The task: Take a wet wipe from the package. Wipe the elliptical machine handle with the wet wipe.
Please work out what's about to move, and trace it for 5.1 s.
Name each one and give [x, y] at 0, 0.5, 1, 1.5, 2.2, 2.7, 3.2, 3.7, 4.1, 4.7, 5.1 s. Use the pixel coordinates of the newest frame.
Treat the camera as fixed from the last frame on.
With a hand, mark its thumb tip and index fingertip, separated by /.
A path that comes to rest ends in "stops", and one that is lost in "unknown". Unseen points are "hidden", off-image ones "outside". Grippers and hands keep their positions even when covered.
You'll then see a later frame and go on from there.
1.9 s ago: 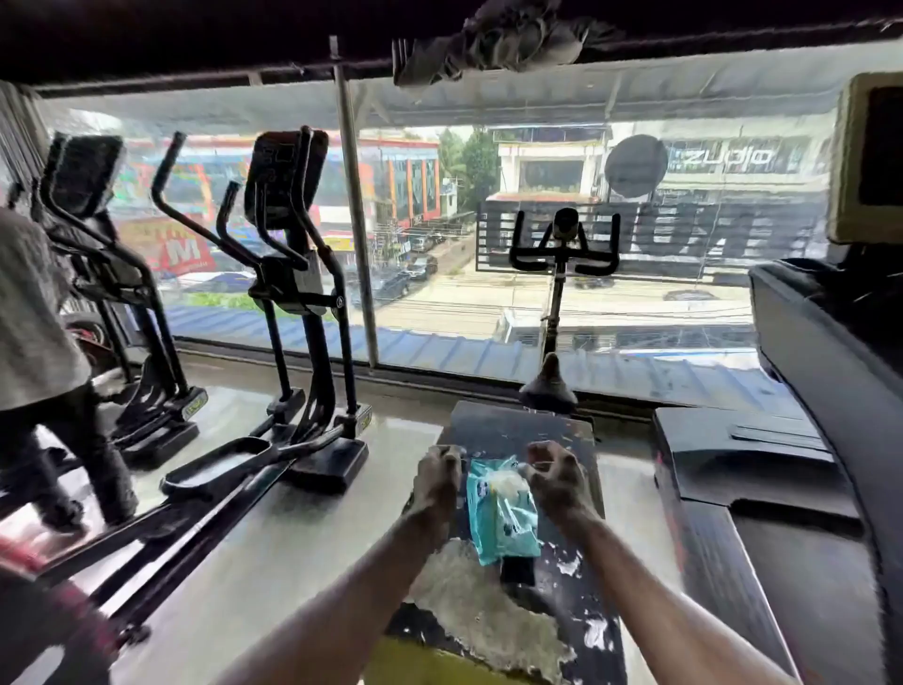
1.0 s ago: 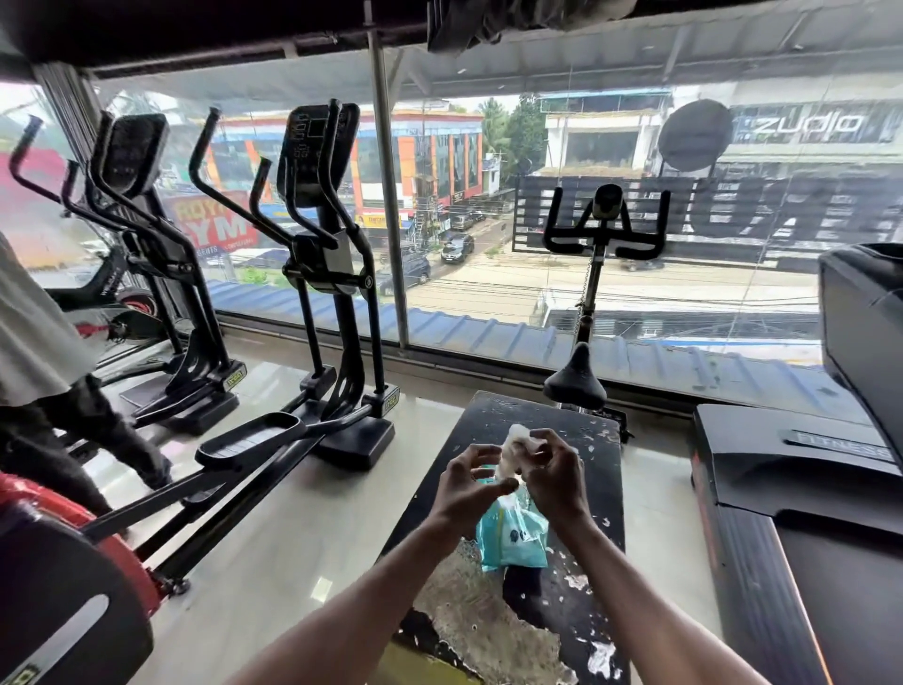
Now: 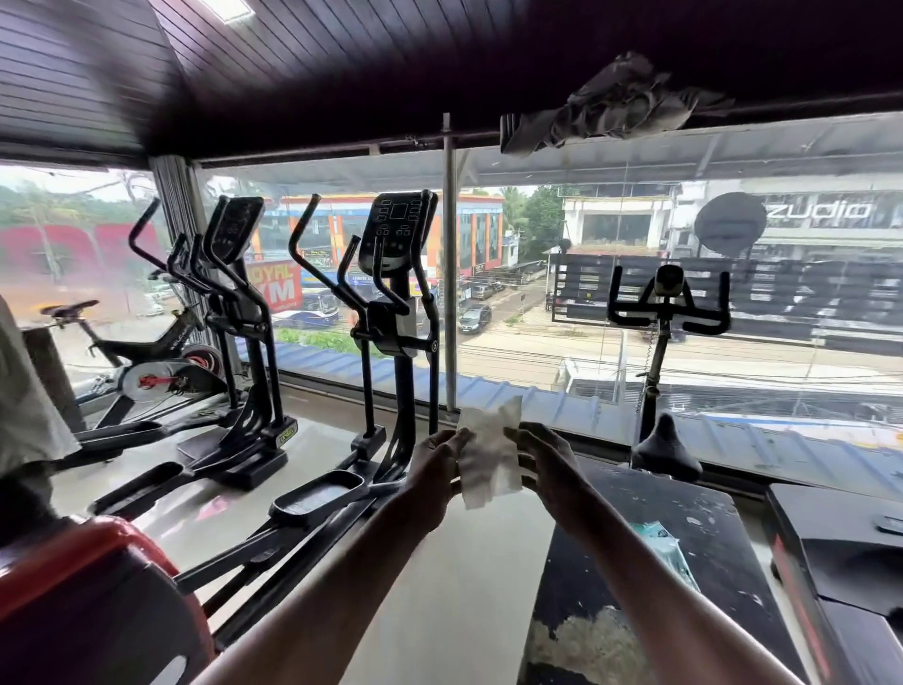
white wet wipe: [488, 452] [450, 404] [446, 344] [421, 330] [386, 291] [407, 277] [418, 271] [415, 267] [414, 264] [407, 248] [419, 228]
left hand: [467, 434]/[475, 438] [441, 397]/[435, 386] [442, 347]/[443, 339] [419, 322]/[417, 311] [379, 291]/[378, 288] [406, 281]/[404, 279] [415, 271]/[415, 273] [413, 267]/[417, 267] [411, 263]/[411, 262] [401, 248]/[404, 245] [403, 239]/[407, 234]
right hand: [502, 438]/[501, 434] [460, 385]/[479, 374] [443, 356]/[450, 346] [425, 325]/[422, 322] [397, 296]/[400, 291] [415, 275]/[417, 271] [421, 272]/[421, 268] [418, 269]/[419, 261] [421, 262]/[423, 262] [409, 251]/[410, 249] [420, 230]/[422, 227]

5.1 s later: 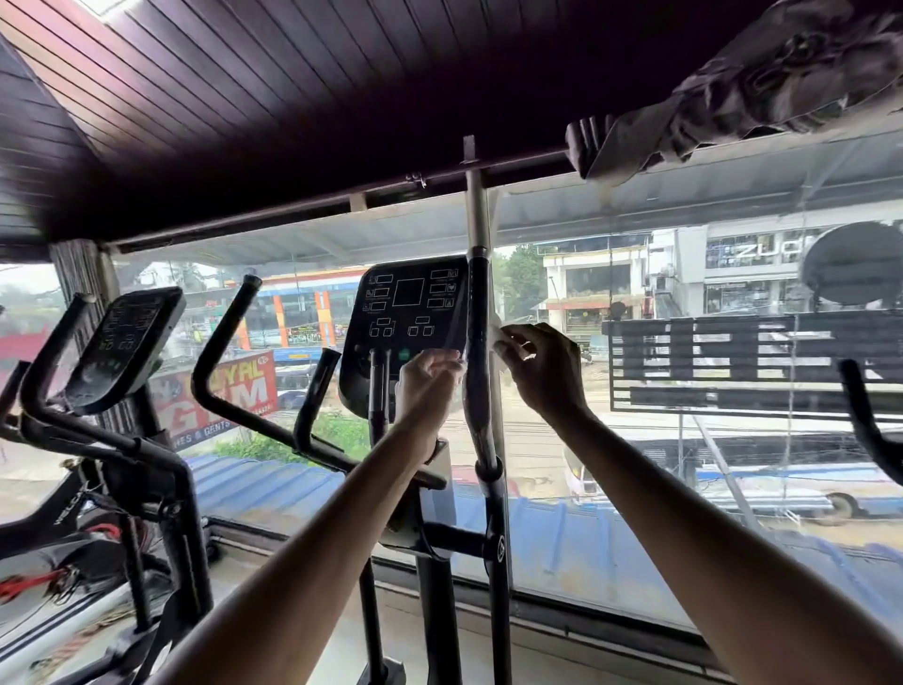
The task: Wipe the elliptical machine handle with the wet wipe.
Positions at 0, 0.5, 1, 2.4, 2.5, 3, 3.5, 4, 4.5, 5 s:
white wet wipe: [499, 343] [490, 262] [473, 257] [471, 281] [473, 275] [467, 263] [467, 297] [470, 287] [474, 314] [468, 295]
left hand: [454, 375]/[464, 360] [484, 302]/[472, 296] [471, 307]/[475, 303] [472, 327]/[474, 313] [473, 327]/[473, 312] [471, 331]/[472, 318] [469, 342]/[471, 329] [467, 343]/[469, 331] [470, 357]/[477, 346] [468, 363]/[479, 356]
right hand: [499, 345]/[503, 336] [497, 272]/[498, 263] [477, 263]/[475, 261] [483, 283]/[467, 279] [486, 278]/[469, 270] [483, 264]/[465, 261] [486, 291]/[465, 292] [486, 292]/[465, 288] [486, 315]/[469, 307] [489, 296]/[466, 297]

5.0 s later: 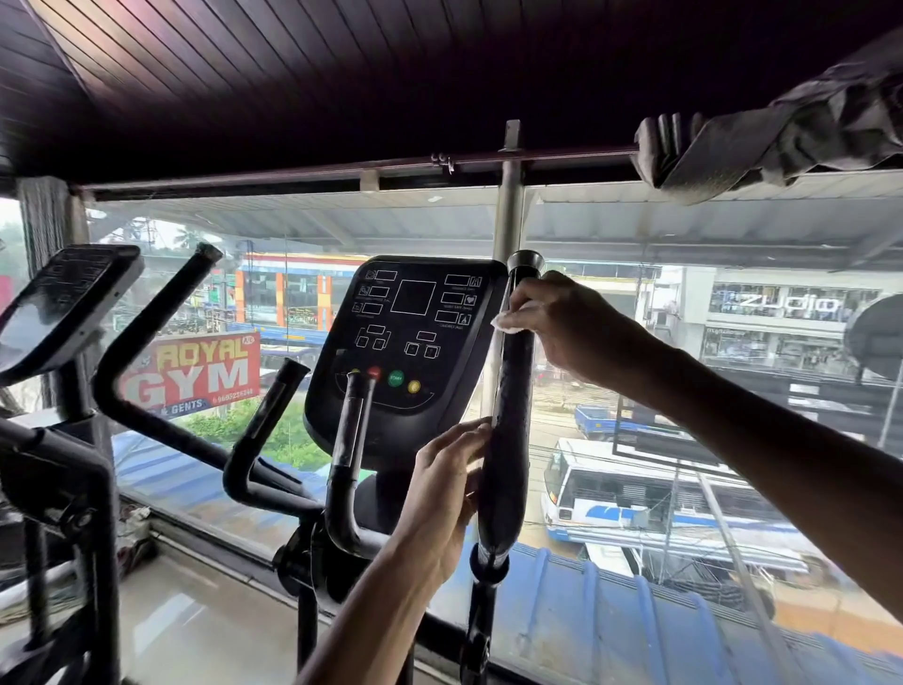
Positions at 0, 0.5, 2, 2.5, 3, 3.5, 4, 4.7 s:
white wet wipe: [506, 322] [499, 378] [495, 385] [494, 360] [497, 417] [497, 412] [490, 416] [499, 465]
left hand: [495, 436]/[517, 428] [489, 444]/[508, 437] [485, 460]/[502, 447] [476, 477]/[499, 494] [475, 485]/[501, 486] [472, 488]/[498, 482] [474, 504]/[498, 488] [471, 504]/[494, 484]
right hand: [538, 328]/[503, 325] [532, 371]/[494, 374] [527, 377]/[495, 389] [533, 360]/[500, 366] [529, 428]/[494, 423] [527, 415]/[498, 411] [508, 414]/[492, 412] [526, 464]/[498, 453]

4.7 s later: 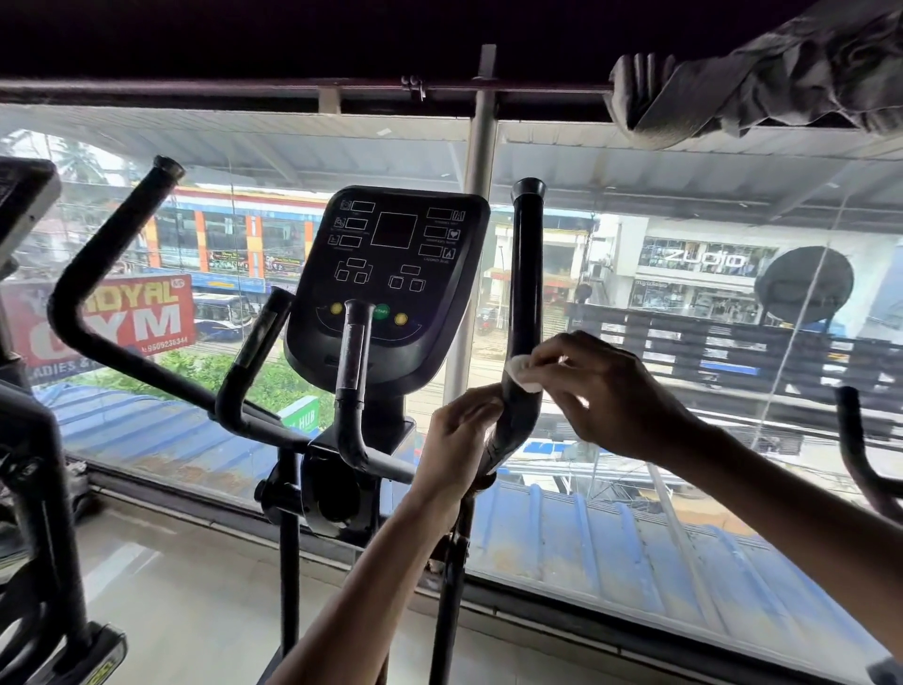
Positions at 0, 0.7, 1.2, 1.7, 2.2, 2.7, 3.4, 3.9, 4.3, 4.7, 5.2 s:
white wet wipe: [522, 371] [512, 341] [519, 356] [524, 389] [522, 400] [507, 427] [495, 463] [494, 469] [499, 468] [498, 458] [500, 459]
left hand: [494, 407]/[516, 389] [482, 394]/[510, 393] [479, 388]/[512, 393] [481, 385]/[515, 393] [483, 389]/[515, 396] [487, 385]/[517, 402] [501, 394]/[515, 395] [508, 400]/[520, 398] [522, 405]/[532, 404] [515, 404]/[520, 399] [519, 413]/[512, 397]
right hand: [546, 370]/[522, 361] [544, 352]/[513, 346] [545, 375]/[519, 360] [557, 405]/[529, 385] [551, 398]/[531, 381] [534, 450]/[516, 422] [505, 453]/[500, 456] [495, 460]/[488, 459] [500, 461]/[500, 458] [508, 454]/[510, 451] [509, 459]/[509, 453]

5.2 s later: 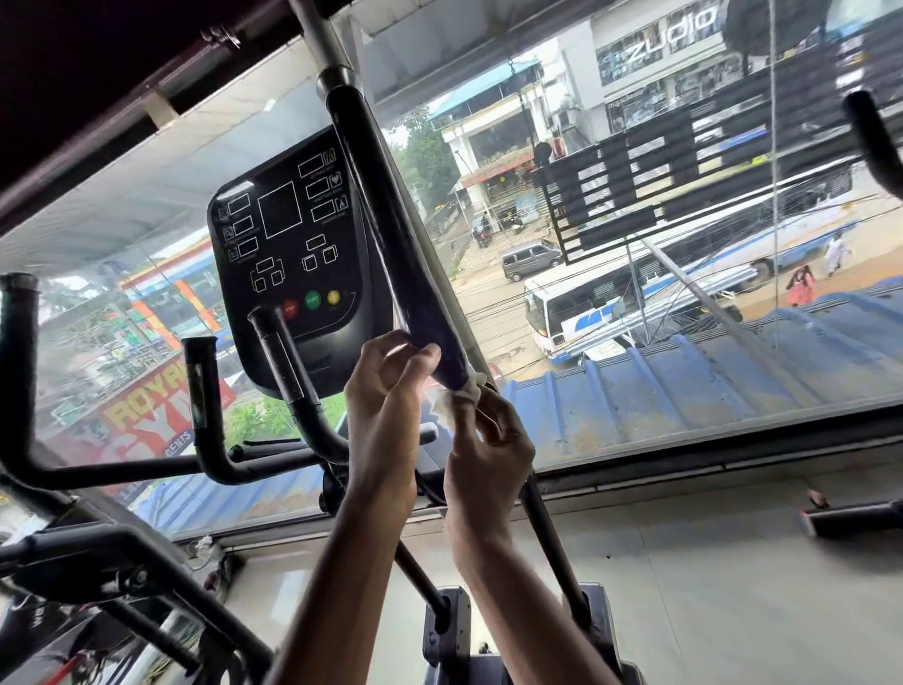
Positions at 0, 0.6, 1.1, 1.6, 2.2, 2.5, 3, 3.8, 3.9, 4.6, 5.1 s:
white wet wipe: [457, 397] [486, 394] [489, 405] [476, 399] [471, 358] [425, 318] [374, 245] [495, 352] [501, 377] [470, 376] [474, 378]
left hand: [432, 350]/[422, 334] [438, 362]/[419, 335] [436, 365]/[421, 340] [431, 361]/[419, 340] [410, 360]/[428, 341] [408, 350]/[416, 325] [408, 350]/[417, 321] [448, 355]/[416, 330] [465, 356]/[423, 337] [466, 368]/[452, 357] [468, 368]/[454, 352]
right hand: [466, 392]/[464, 386] [486, 393]/[481, 389] [479, 401]/[479, 401] [474, 394]/[474, 387] [471, 381]/[470, 353] [437, 337]/[431, 307] [401, 221]/[375, 229] [508, 371]/[502, 358] [510, 390]/[504, 378] [492, 399]/[475, 373] [500, 406]/[477, 371]

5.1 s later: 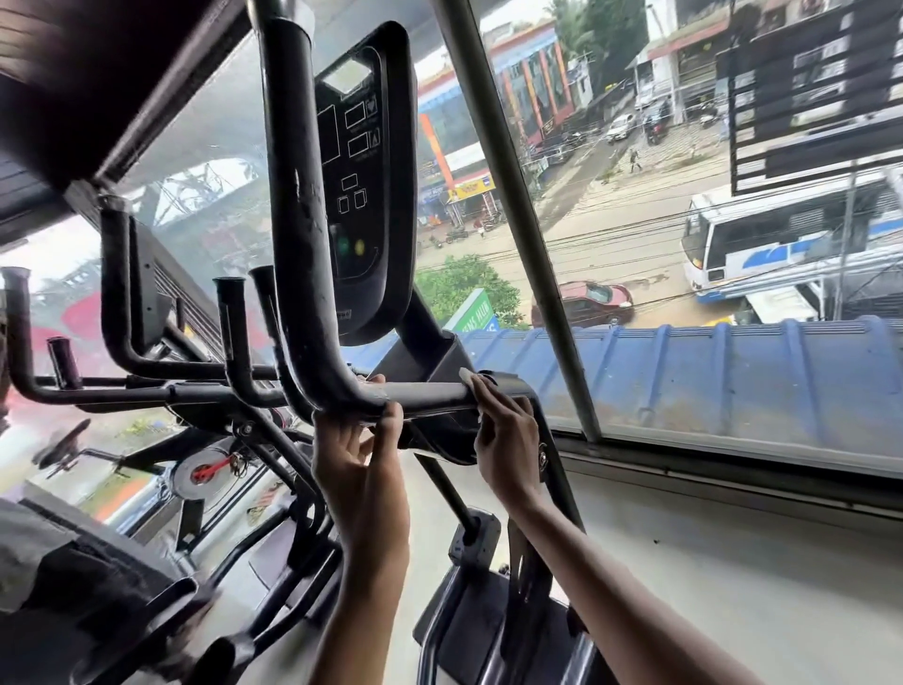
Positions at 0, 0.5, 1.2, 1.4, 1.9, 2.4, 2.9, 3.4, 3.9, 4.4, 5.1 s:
white wet wipe: [467, 377] [468, 378] [471, 383] [447, 390] [445, 389] [447, 378] [428, 377] [385, 377] [370, 381] [378, 397] [425, 377]
left hand: [390, 408]/[373, 388] [391, 407]/[374, 387] [389, 408]/[375, 388] [390, 409]/[373, 387] [390, 411]/[375, 388] [385, 413]/[375, 391] [345, 402]/[334, 386] [343, 403]/[332, 393] [341, 406]/[336, 395] [323, 410]/[334, 397] [322, 412]/[333, 395]
right hand: [491, 414]/[470, 372] [496, 410]/[472, 371] [479, 413]/[475, 381] [460, 425]/[450, 391] [463, 414]/[452, 382] [469, 405]/[455, 369] [449, 404]/[431, 367] [421, 414]/[404, 378] [416, 412]/[395, 378] [415, 437]/[393, 395] [441, 406]/[430, 374]

